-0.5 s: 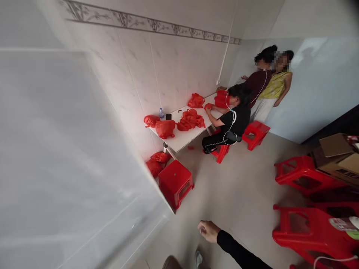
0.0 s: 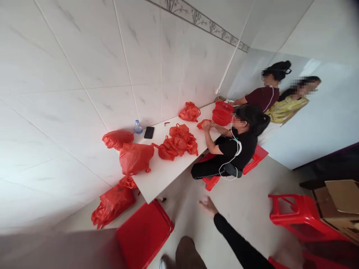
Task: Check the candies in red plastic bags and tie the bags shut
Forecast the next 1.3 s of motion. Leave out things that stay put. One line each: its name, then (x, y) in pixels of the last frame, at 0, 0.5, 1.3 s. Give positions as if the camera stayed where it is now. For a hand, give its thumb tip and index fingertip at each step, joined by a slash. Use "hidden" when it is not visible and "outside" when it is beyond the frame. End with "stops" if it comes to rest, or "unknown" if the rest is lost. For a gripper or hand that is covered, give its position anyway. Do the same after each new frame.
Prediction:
right hand: (197, 207)/(199, 203) (188, 138)/(189, 138) (179, 133)/(177, 130)

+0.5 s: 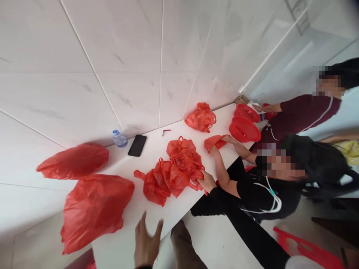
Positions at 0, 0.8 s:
left hand: (166, 203)/(151, 198) (173, 176)/(167, 173)
right hand: (195, 176)/(197, 172) (183, 159)/(181, 152)

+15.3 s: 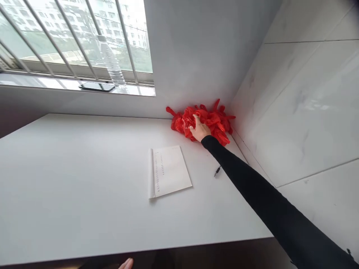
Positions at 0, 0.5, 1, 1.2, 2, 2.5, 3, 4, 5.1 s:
red plastic bag of candies: hidden (195, 117) (184, 189) (184, 229) (196, 229) (191, 225) (187, 226) (186, 235) (183, 234)
right hand: (190, 128)/(192, 120) (202, 102)/(202, 103) (212, 160)/(200, 156) (211, 200)/(203, 194) (203, 217)/(201, 201) (203, 203)/(202, 198) (221, 192)/(220, 198) (205, 234)/(203, 230) (211, 223)/(200, 220)

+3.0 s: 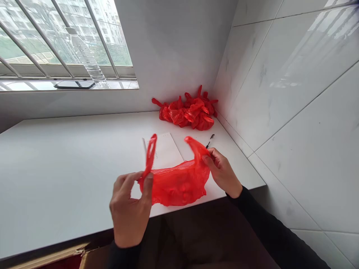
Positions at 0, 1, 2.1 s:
red plastic bag of candies: (177, 184) (177, 191) (176, 194)
left hand: (151, 175)/(149, 176) (160, 197)/(154, 207) (158, 185)/(160, 197)
right hand: (203, 155)/(203, 161) (195, 191)/(194, 190) (201, 186)/(192, 186)

